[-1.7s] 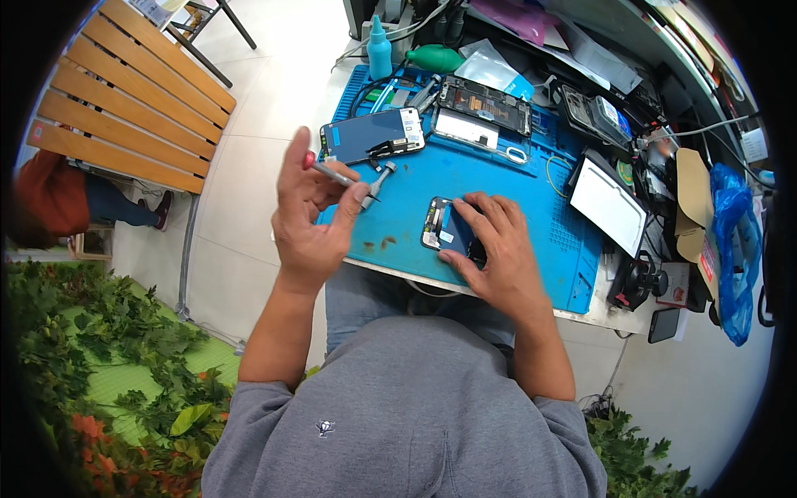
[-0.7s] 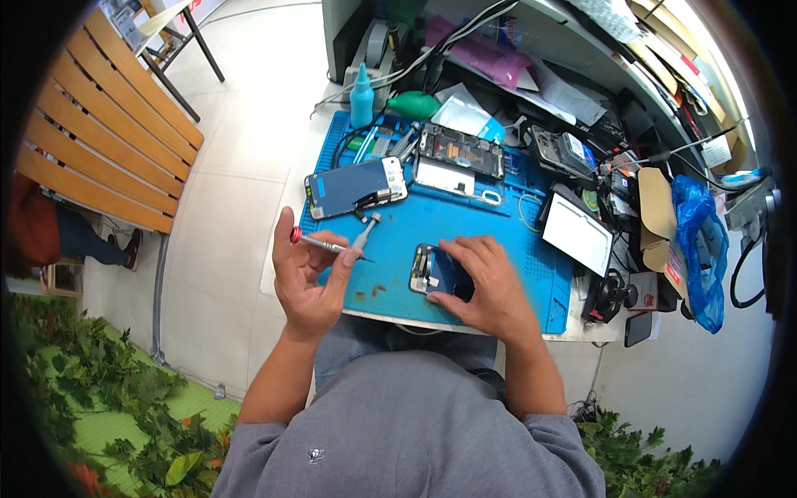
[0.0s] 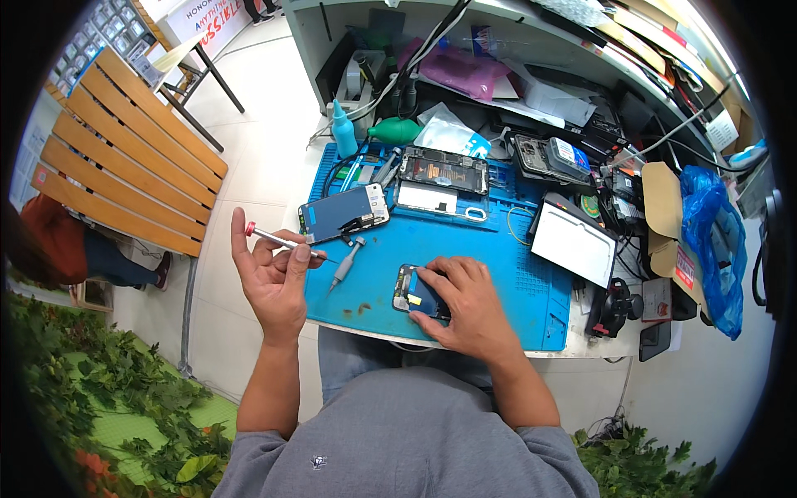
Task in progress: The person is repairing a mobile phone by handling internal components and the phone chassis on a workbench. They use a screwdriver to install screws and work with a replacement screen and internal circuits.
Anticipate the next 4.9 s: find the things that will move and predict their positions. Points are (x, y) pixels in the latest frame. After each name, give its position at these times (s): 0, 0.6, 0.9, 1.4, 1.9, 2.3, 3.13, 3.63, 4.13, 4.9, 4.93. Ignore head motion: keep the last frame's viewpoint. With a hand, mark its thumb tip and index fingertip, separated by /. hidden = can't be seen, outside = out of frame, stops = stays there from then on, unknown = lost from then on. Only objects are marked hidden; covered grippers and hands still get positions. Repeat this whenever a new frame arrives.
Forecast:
red-capped precision screwdriver: (286, 243) (317, 249) (331, 259) (333, 262) (334, 262) (350, 261) stops
gray precision screwdriver: (345, 264) (345, 264) (345, 264) (345, 264) (345, 264) (361, 263) (338, 218) (429, 153) (422, 153) (414, 143) (413, 142)
phone screen assembly with blue backing: (433, 296) (431, 294) (439, 292) (450, 270) (492, 285) (496, 299) (454, 299) stops
left hand: (303, 247)/(241, 209) (321, 270)/(310, 208) (327, 280)/(336, 238) (327, 279)/(332, 245) (331, 274)/(333, 242) (356, 275)/(356, 253) (352, 231)/(342, 207) (435, 172)/(424, 147) (424, 174)/(414, 144) (418, 168)/(400, 135) (419, 167)/(400, 135)
right hand: (419, 315)/(423, 272) (420, 313)/(427, 271) (426, 305)/(428, 263) (465, 274)/(450, 251) (495, 261)/(488, 240) (495, 277)/(484, 264) (470, 313)/(473, 296) (487, 331)/(492, 319) (481, 345)/(478, 331) (488, 362)/(484, 352) (489, 362)/(484, 352)

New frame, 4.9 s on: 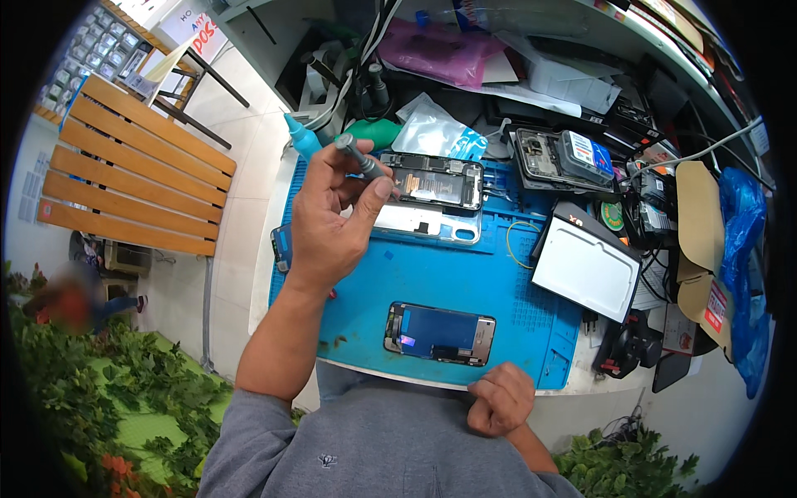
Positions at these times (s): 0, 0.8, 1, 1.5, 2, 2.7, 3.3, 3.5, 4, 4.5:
red-capped precision screwdriver: (329, 295) (329, 295) (306, 275) (330, 280) (316, 279) (316, 279) hidden hidden hidden (322, 269)
gray precision screwdriver: (365, 162) (304, 297) (287, 281) (308, 287) (367, 336) (369, 334) (310, 309) (337, 294) (331, 292) (299, 325)
left hand: (387, 185)/(364, 145) (322, 302)/(309, 291) (308, 283)/(297, 274) (328, 291)/(316, 280) (375, 337)/(390, 317) (377, 334)/(397, 313) (345, 302)/(360, 282) (374, 295)/(355, 234) (365, 299)/(340, 225) (310, 285)/(310, 266)
right hand: (480, 393)/(472, 387) (495, 367)/(483, 368) (497, 364)/(483, 363) (495, 362)/(480, 363) (453, 345)/(456, 300) (452, 347)/(456, 302) (441, 352)/(431, 320) (425, 344)/(426, 312) (414, 325)/(420, 297) (411, 326)/(416, 299)

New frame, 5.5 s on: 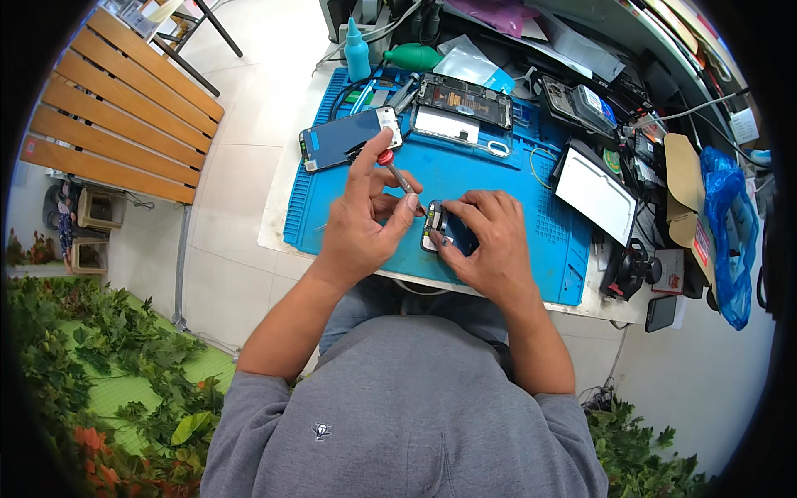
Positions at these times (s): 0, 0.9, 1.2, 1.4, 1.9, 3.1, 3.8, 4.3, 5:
red-capped precision screwdriver: (403, 183) (409, 193) (415, 202) (425, 214) (416, 182) (438, 189) (442, 194) (442, 187) (427, 186)
left hand: (410, 200)/(381, 135) (421, 217)/(403, 154) (421, 219)/(406, 160) (428, 228)/(427, 184) (426, 200)/(413, 143) (444, 205)/(456, 161) (447, 201)/(470, 165) (443, 201)/(470, 159) (427, 200)/(437, 147)

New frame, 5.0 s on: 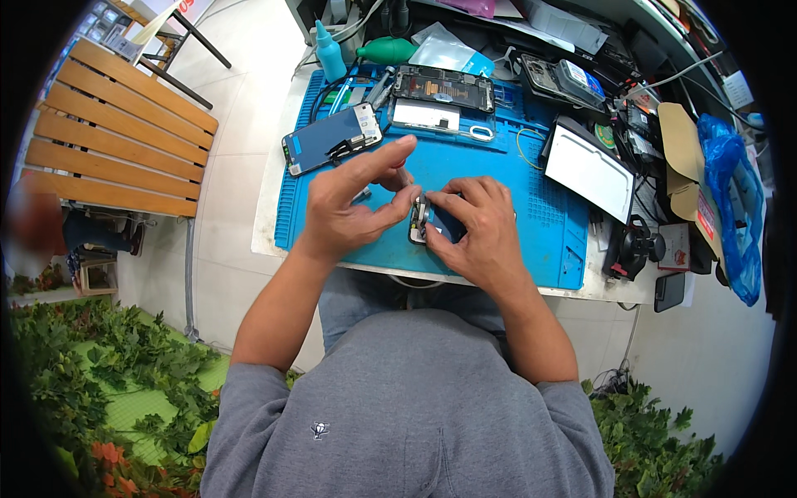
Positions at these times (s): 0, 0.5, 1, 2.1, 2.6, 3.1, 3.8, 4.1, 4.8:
red-capped precision screwdriver: (408, 179) (401, 192) (403, 194) (417, 209) (415, 206) (328, 194) stops
gray precision screwdriver: (361, 197) (361, 197) (361, 197) (361, 197) (361, 197) (361, 197) (350, 210) (352, 143) (382, 76)
left hand: (411, 194)/(413, 139) (411, 202)/(402, 153) (413, 204)/(407, 158) (417, 217)/(439, 184) (409, 213)/(436, 182) (324, 200)/(346, 169) (338, 225)/(345, 203) (353, 166)/(355, 140) (392, 84)/(387, 76)
right hand: (430, 227)/(432, 199) (432, 229)/(432, 200) (433, 230)/(433, 199) (438, 235)/(438, 190) (491, 261)/(495, 199) (490, 257)/(490, 205) stops

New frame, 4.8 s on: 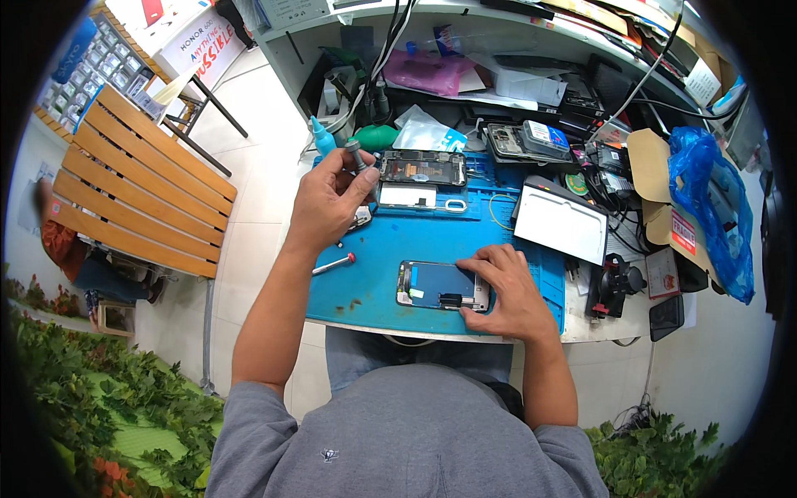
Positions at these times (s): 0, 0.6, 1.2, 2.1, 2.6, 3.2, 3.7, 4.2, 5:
red-capped precision screwdriver: (329, 266) (329, 266) (329, 266) (329, 266) (329, 266) (329, 266) (329, 266) (332, 276) (344, 253)
gray precision screwdriver: (362, 167) (381, 201) (380, 210) (355, 246) (344, 255) (344, 255) (344, 255) (346, 256) (349, 238)
phone screen assembly with blue backing: (443, 286) (441, 286) (441, 286) (441, 286) (444, 288) (447, 288) (447, 289) (458, 273) (522, 224)
phone screen with blue backing and silver end plate: (357, 218) (357, 218) (357, 218) (357, 218) (330, 220) (318, 195) (334, 188) stops
left hand: (373, 172)/(371, 164) (390, 211)/(386, 198) (381, 217)/(385, 207) (355, 258)/(356, 242) (314, 248)/(309, 209) (306, 225)/(300, 191) (338, 221)/(321, 183) (341, 282)/(339, 261) (351, 250)/(341, 235)
right hand: (469, 313)/(466, 265) (467, 299)/(466, 259) (453, 223)/(452, 221) (466, 304)/(464, 259) (474, 318)/(468, 269) (477, 315)/(473, 267) (475, 319)/(472, 266) (481, 306)/(483, 253) (534, 263)/(548, 204)

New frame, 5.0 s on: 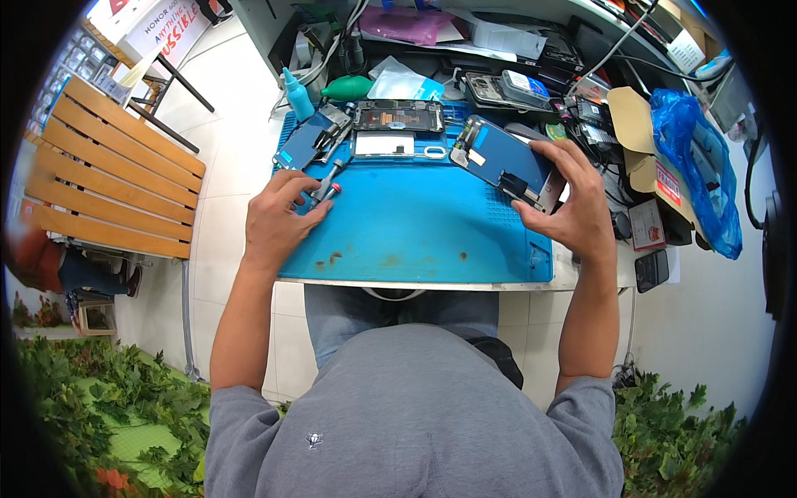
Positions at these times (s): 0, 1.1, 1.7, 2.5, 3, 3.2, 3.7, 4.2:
phone screen assembly with blue backing: (508, 164) (533, 167) (518, 207) (465, 252) (425, 275) (418, 268) (407, 262) (406, 258)
open phone chassis with battery: (398, 116) (398, 116) (399, 118) (397, 158) (403, 212) stops
left hand: (328, 203)/(317, 187) (347, 153)/(340, 129) (369, 142)/(389, 95) (365, 185)/(381, 130) (380, 244)/(391, 185) (381, 234)/(389, 178) (353, 272)/(380, 255) (366, 233)/(367, 223)
right hand: (521, 206)/(533, 147) (533, 216)/(546, 169) (515, 253)/(535, 204) (486, 287)/(488, 226) (452, 300)/(440, 247) (443, 299)/(433, 241) (435, 288)/(437, 245) (424, 260)/(426, 218)

